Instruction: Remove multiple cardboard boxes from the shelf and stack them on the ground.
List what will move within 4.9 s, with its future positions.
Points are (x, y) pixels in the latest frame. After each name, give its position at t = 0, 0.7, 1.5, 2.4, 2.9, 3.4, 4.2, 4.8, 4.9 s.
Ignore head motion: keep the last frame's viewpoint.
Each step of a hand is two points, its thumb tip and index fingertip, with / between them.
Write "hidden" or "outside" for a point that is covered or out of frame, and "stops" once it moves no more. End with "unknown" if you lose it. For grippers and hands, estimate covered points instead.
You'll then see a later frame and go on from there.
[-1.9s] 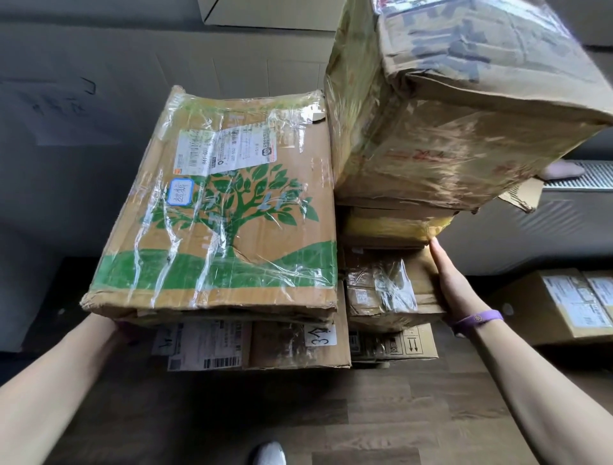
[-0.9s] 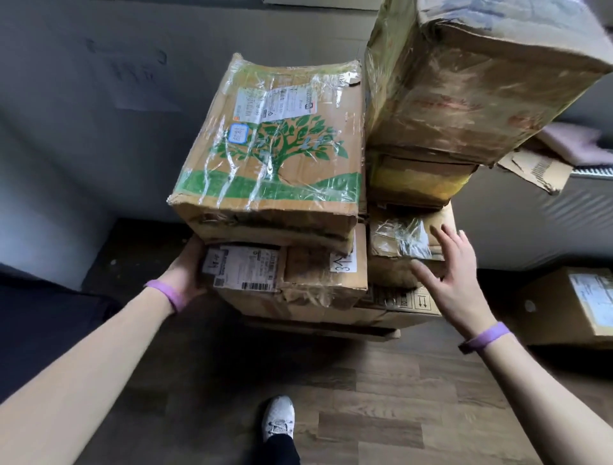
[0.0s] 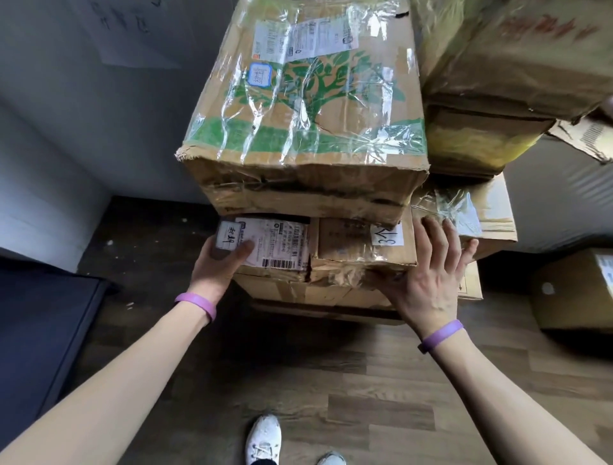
left hand: (252, 242)/(236, 235) (179, 261)/(214, 251) (266, 301)/(242, 266) (270, 289)/(248, 270) (269, 289)/(250, 272) (267, 308)/(245, 285) (314, 317)/(276, 301) (343, 275)/(308, 286) (364, 275)/(329, 289)
right hand: (367, 269)/(420, 218) (419, 322)/(476, 290) (410, 316)/(433, 296) (392, 319)/(411, 302) unknown

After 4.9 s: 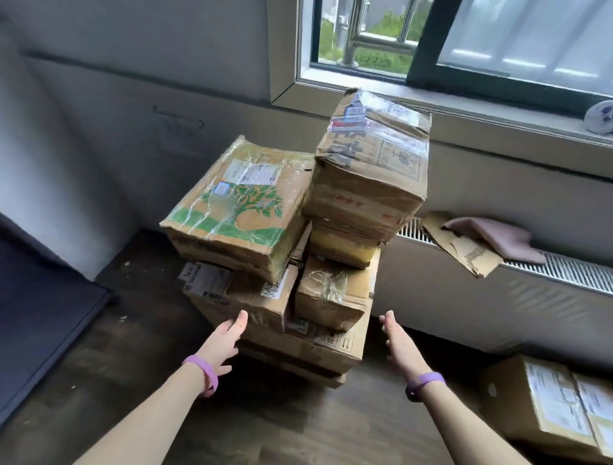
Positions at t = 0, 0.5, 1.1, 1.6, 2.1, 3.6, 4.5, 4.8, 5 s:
left hand: (246, 308)/(239, 319) (285, 340)/(279, 353) (279, 345)/(278, 356) (283, 342)/(268, 350) (273, 332)/(257, 325) (309, 345)/(267, 333) (307, 312)/(258, 314) (307, 312)/(264, 313) (310, 318)/(264, 313)
right hand: (388, 310)/(379, 314) (441, 296)/(422, 302) (403, 281)/(395, 279) (386, 273)/(379, 262) (374, 289)/(380, 267) (363, 299)/(366, 278) (375, 307)/(357, 277) stops

